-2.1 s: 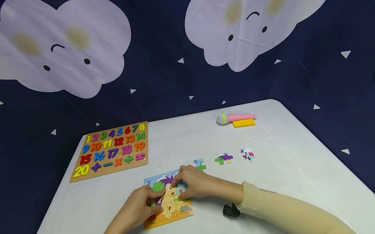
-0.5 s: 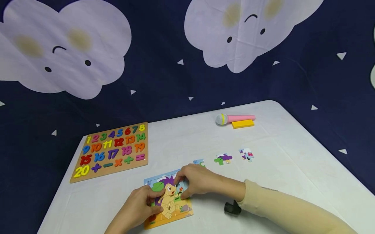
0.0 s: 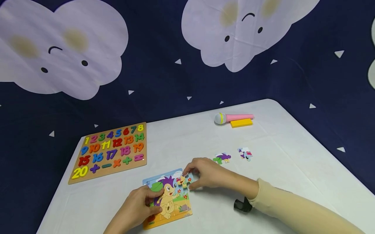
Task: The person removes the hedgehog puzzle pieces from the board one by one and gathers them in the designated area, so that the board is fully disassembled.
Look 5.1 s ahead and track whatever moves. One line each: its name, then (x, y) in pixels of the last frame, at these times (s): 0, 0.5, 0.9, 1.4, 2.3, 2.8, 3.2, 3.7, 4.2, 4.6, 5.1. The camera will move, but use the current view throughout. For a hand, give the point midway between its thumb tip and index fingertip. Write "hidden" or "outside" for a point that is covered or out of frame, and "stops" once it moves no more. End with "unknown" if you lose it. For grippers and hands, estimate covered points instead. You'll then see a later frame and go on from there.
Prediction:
puzzle piece with hedgehog paw and red flower: (185, 181) (206, 172) (225, 166) (243, 167) (252, 170) stops
left hand: (164, 201) (164, 201) (164, 201) (164, 201) (163, 201) (163, 201) (163, 201) (164, 201) (163, 204) (161, 206) (157, 205)
right hand: (187, 184) (208, 174) (226, 168) (243, 168) (252, 171) (252, 172) (253, 172) (255, 172) (248, 168) (225, 167) (197, 178)

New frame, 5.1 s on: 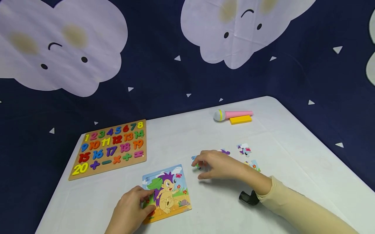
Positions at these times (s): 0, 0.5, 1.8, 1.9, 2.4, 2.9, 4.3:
right hand: (197, 174) (178, 187) (167, 192) (167, 192) (166, 192) (167, 192) (170, 187)

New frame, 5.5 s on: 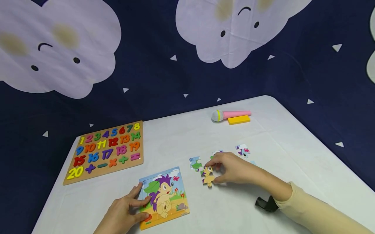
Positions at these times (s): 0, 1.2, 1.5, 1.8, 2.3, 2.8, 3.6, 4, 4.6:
puzzle piece with hedgehog face and tan body: (208, 176) (227, 175) stops
right hand: (211, 176) (229, 175) (229, 175) (229, 175) (230, 175) (230, 175) (217, 172) (202, 176) (177, 186)

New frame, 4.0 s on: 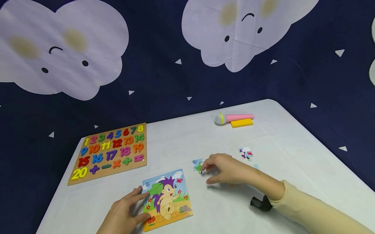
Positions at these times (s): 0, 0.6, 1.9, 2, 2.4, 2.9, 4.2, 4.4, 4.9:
right hand: (205, 178) (180, 188) (154, 204) (154, 204) (155, 203) (156, 204) (156, 204) (155, 201) (161, 197)

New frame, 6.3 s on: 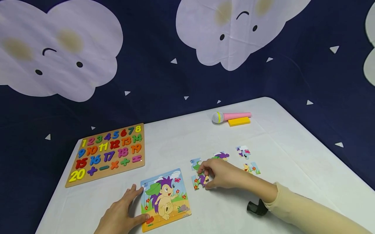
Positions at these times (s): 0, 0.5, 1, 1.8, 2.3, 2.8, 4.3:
right hand: (203, 183) (205, 184) (205, 184) (205, 186) (205, 186) (201, 183) (179, 205)

